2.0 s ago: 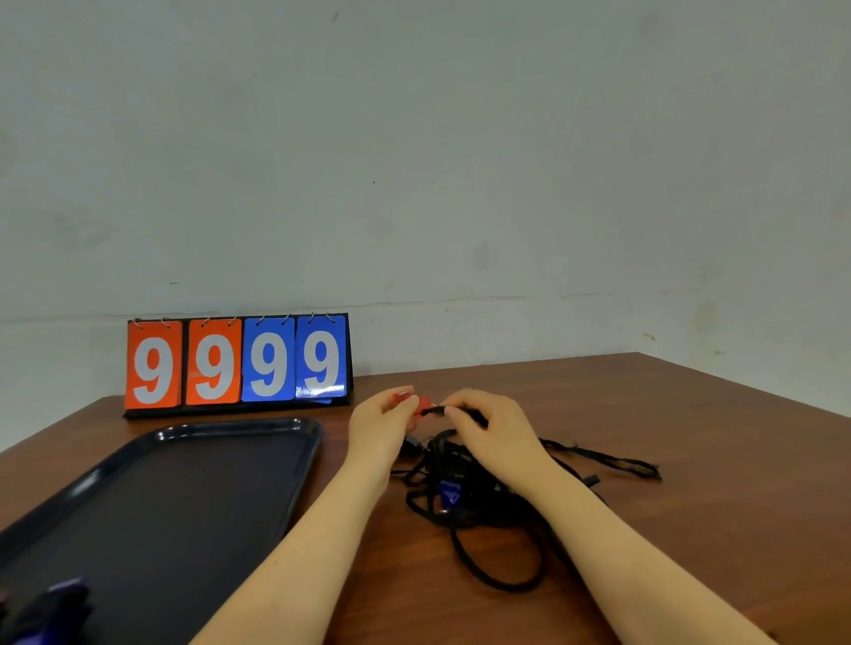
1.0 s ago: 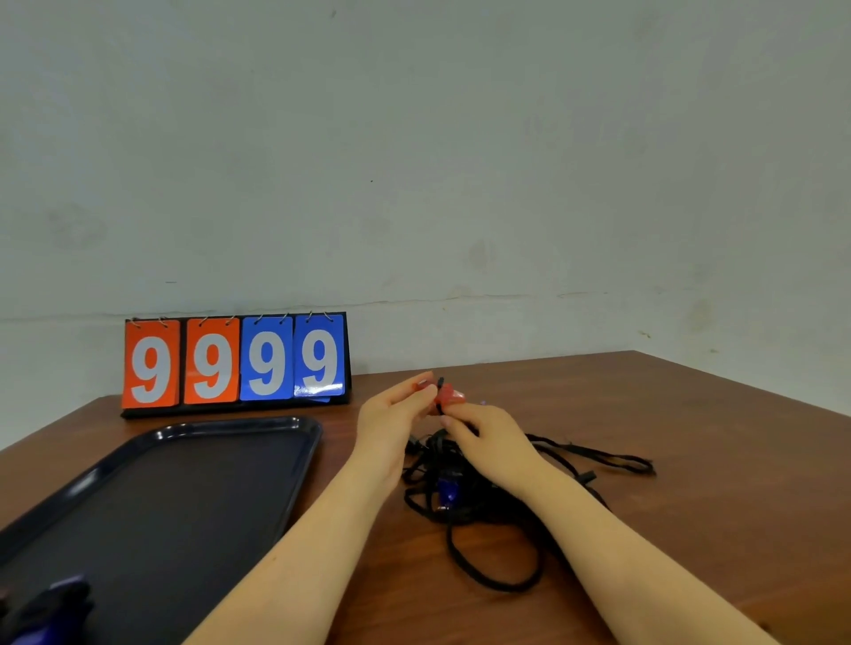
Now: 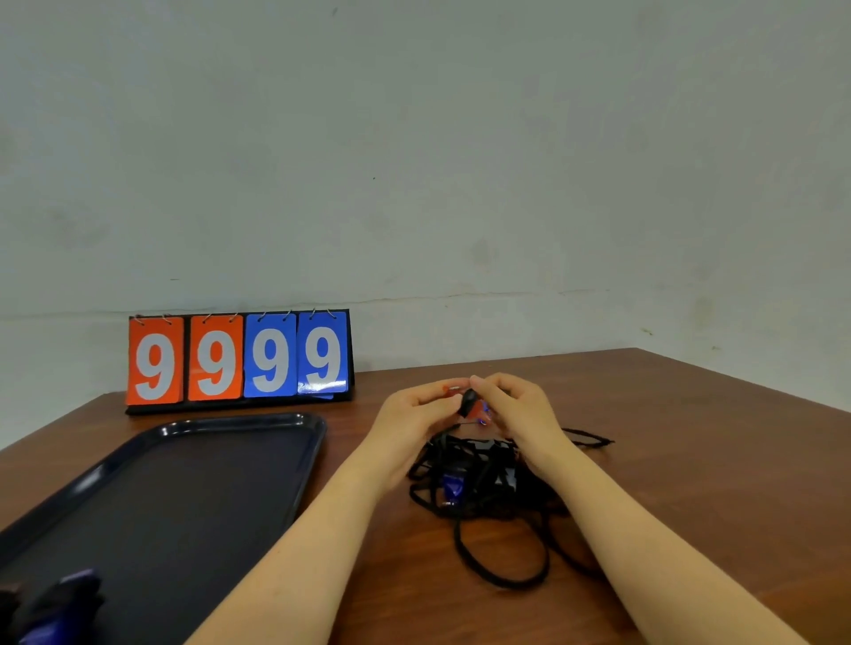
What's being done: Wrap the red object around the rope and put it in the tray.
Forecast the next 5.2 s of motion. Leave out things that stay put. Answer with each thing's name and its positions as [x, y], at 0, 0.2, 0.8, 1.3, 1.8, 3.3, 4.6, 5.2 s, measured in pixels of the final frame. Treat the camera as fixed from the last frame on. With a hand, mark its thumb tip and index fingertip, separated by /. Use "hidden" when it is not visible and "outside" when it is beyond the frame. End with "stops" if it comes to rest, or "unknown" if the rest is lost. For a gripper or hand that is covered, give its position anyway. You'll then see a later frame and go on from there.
red whistle with black cord: [472, 406] [466, 390] [449, 380] [456, 393] [454, 399] [429, 387] [435, 403] [463, 398]
left hand: [459, 399]/[473, 381] [452, 387]/[461, 371] [429, 380]/[434, 366] [440, 389]/[451, 374] [447, 397]/[448, 386] [417, 386]/[420, 368] [428, 393]/[434, 377] [446, 391]/[460, 387]
right hand: [474, 377]/[471, 402] [468, 375]/[464, 403] [448, 404]/[432, 410] [469, 382]/[460, 389] [466, 386]/[456, 396] [429, 426]/[438, 452] [452, 406]/[446, 409] [474, 380]/[464, 384]

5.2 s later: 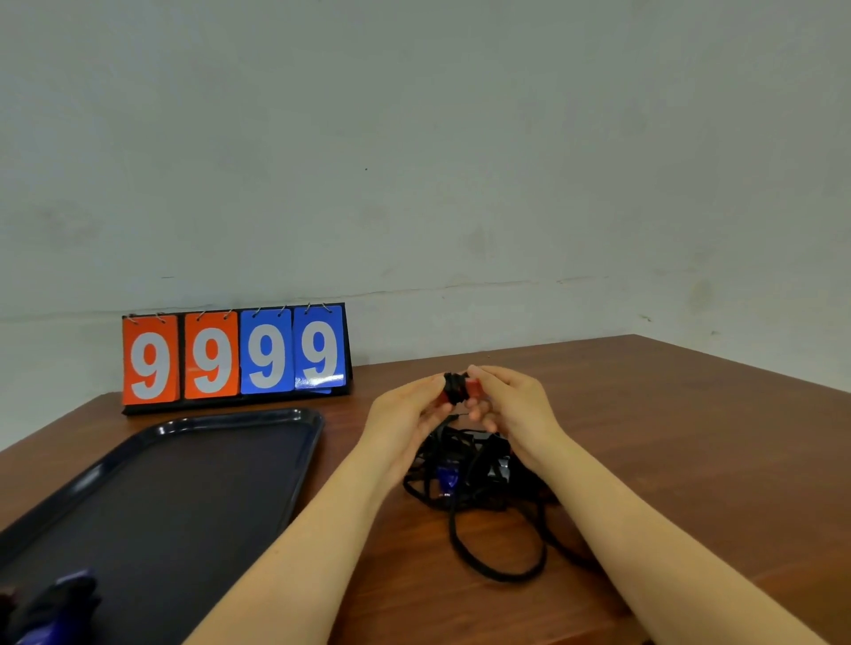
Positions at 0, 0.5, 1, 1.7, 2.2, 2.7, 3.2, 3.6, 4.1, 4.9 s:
red whistle with black cord: [459, 388] [463, 389] [433, 385] [438, 396] [438, 396] [443, 403] [436, 398] [432, 398] stops
left hand: [441, 382]/[456, 378] [465, 391]/[467, 372] [429, 368]/[448, 369] [430, 373]/[447, 389] [430, 376]/[446, 391] [435, 384]/[449, 400] [447, 368]/[453, 395] [434, 374]/[444, 399] [431, 375]/[440, 393] [439, 372]/[449, 394]
right hand: [470, 370]/[460, 375] [473, 377]/[461, 384] [464, 378]/[460, 381] [457, 384]/[454, 385] [456, 384]/[438, 390] [452, 382]/[449, 398] [450, 384]/[441, 393] [443, 393]/[433, 396] [441, 392]/[436, 392] [454, 386]/[448, 386]

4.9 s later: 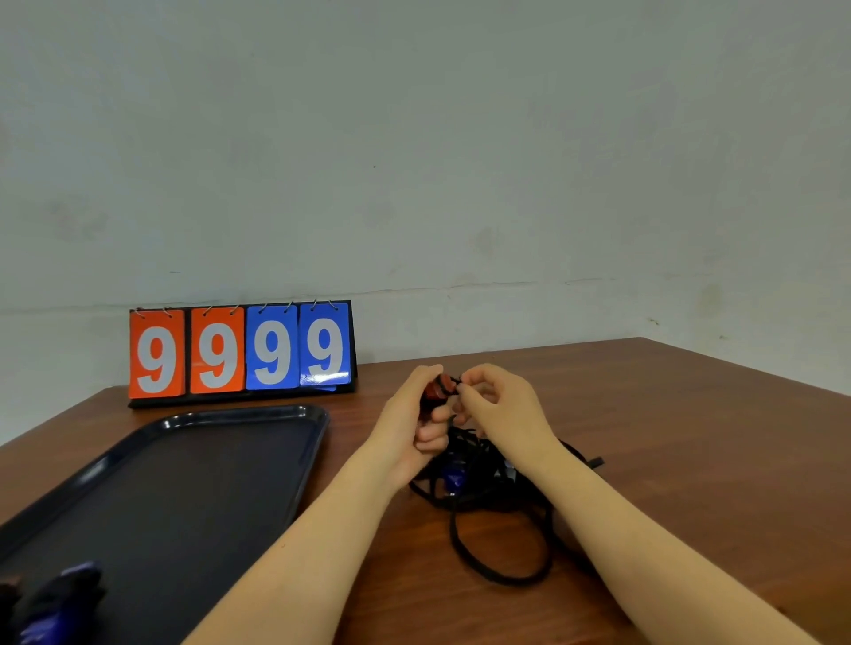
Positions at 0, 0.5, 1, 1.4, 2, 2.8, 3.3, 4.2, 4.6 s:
red whistle with black cord: [435, 394] [444, 392] [441, 387] [441, 385] [427, 381] [446, 405] [453, 398] [440, 390] [438, 393]
left hand: [446, 371]/[456, 393] [454, 374]/[465, 386] [438, 363]/[461, 375] [439, 362]/[460, 377] [422, 371]/[442, 379] [439, 395]/[441, 413] [440, 384]/[449, 389] [437, 371]/[444, 380] [433, 377]/[445, 390]
right hand: [461, 385]/[455, 385] [463, 380]/[458, 391] [463, 380]/[456, 395] [472, 366]/[467, 372] [454, 376]/[458, 380] [458, 385]/[455, 387] [464, 383]/[458, 383] [457, 388]/[447, 385] [455, 389]/[446, 386]

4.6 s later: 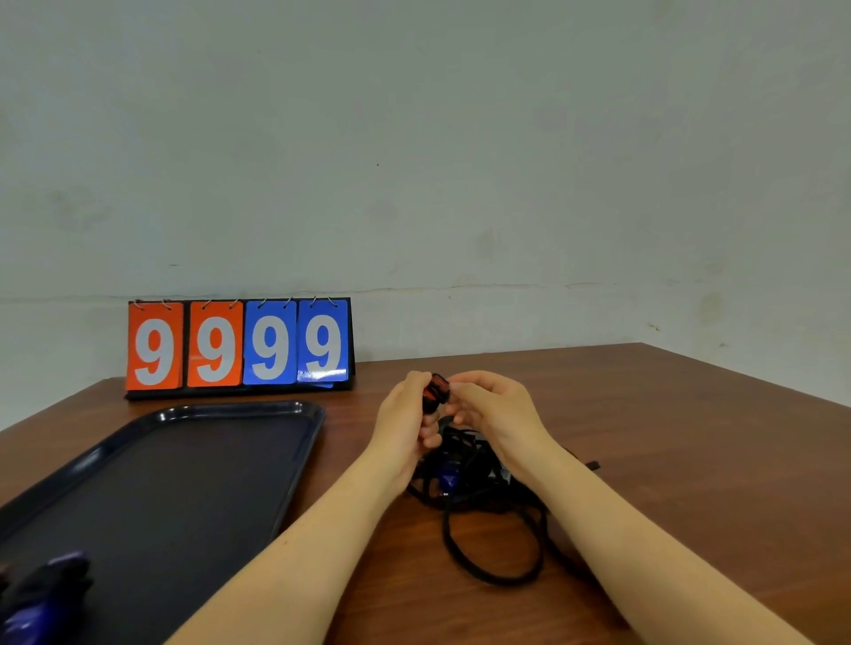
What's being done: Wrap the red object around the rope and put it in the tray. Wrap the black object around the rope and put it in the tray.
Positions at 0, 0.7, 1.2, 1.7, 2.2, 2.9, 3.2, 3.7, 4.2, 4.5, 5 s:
red whistle with black cord: [435, 392] [433, 395] [428, 387] [469, 375] [405, 459] [151, 588] [164, 587] [159, 593] stops
left hand: [431, 376]/[442, 390] [430, 373]/[453, 388] [420, 368]/[450, 371] [437, 375]/[443, 359] [361, 390]/[369, 359] outside outside outside [223, 497]/[236, 489] [435, 476]/[451, 466] [409, 417]/[409, 413]
right hand: [452, 388]/[443, 385] [451, 381]/[441, 375] [435, 392]/[431, 362] [469, 366]/[474, 353] [404, 423]/[397, 418] [126, 574]/[154, 528] [140, 574]/[179, 526] [160, 575]/[193, 522] [351, 529]/[330, 513] [541, 475]/[534, 465] [530, 462]/[532, 457]

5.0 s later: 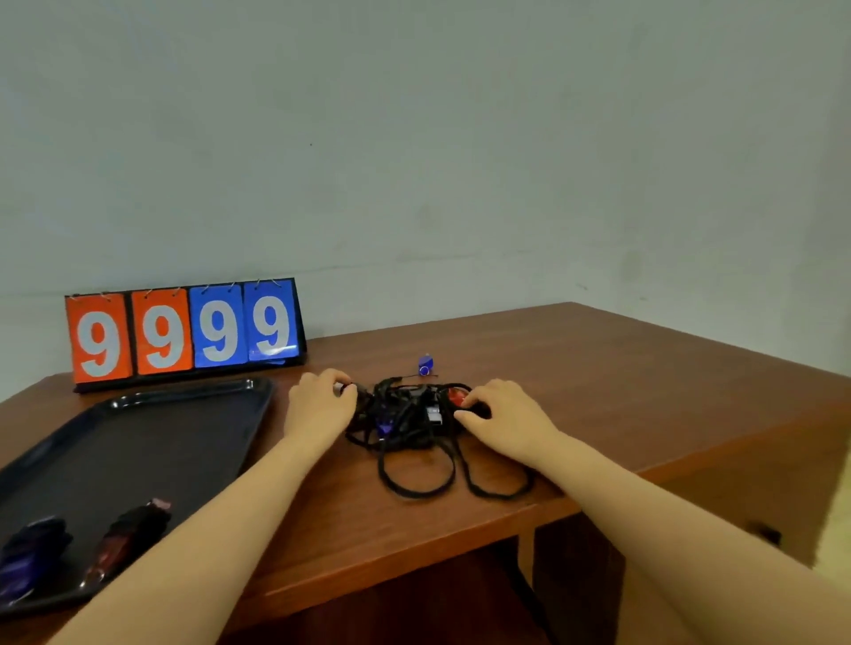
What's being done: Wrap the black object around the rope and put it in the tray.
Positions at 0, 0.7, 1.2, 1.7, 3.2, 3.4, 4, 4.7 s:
black whistle with black cord: [348, 391] [327, 289] [298, 310] [271, 346] [357, 377] [367, 372] [342, 339] [382, 364]
left hand: [352, 383]/[352, 380] [327, 293]/[332, 291] [299, 313]/[307, 309] [271, 349]/[275, 348] [366, 372]/[367, 361] [378, 371]/[379, 361] [335, 342]/[334, 335] [379, 359]/[386, 348]
right hand: [453, 409]/[458, 405] [450, 357]/[438, 358] [373, 341]/[381, 359] [495, 291]/[483, 297] [440, 325]/[428, 334] [453, 327]/[443, 330] [376, 360]/[371, 375] [403, 335]/[392, 348]

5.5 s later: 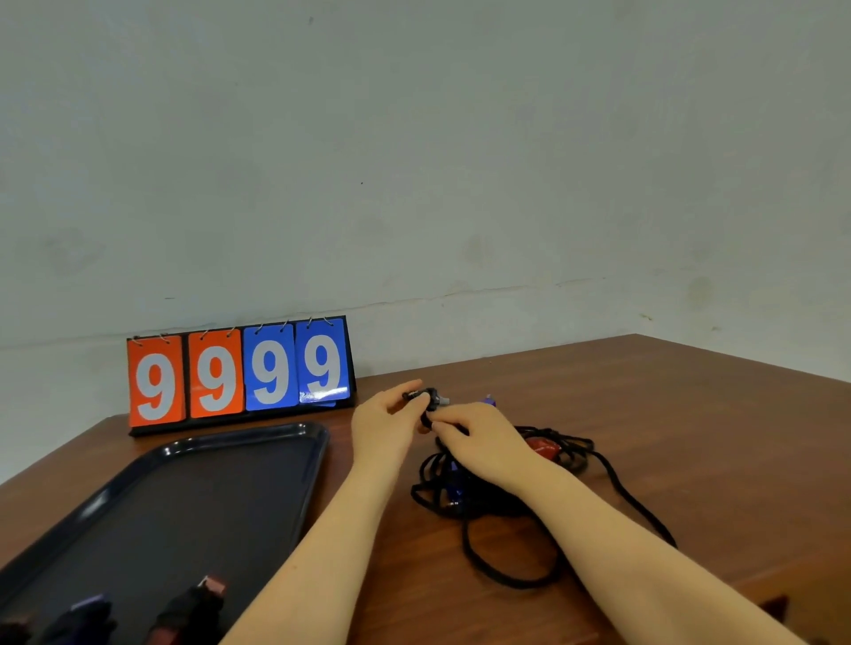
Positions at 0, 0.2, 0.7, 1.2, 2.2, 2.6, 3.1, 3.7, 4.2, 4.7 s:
black whistle with black cord: [427, 399] [430, 402] [457, 397] [447, 372] [447, 410] [461, 394] [435, 389] [443, 408] [444, 375] [419, 396]
left hand: [423, 393]/[421, 374] [429, 397]/[428, 377] [450, 398]/[458, 379] [433, 378]/[439, 362] [441, 403]/[449, 386] [448, 394]/[465, 378] [424, 391]/[427, 374] [436, 399]/[441, 380] [431, 380]/[440, 364] [408, 390]/[408, 372]
right hand: [432, 418]/[413, 424] [452, 393]/[444, 419] [464, 373]/[458, 394] [456, 383]/[450, 399] [461, 376]/[460, 400] [461, 374]/[454, 390] [448, 393]/[441, 416] [462, 374]/[458, 396] [459, 373]/[452, 398] [439, 404]/[433, 411]

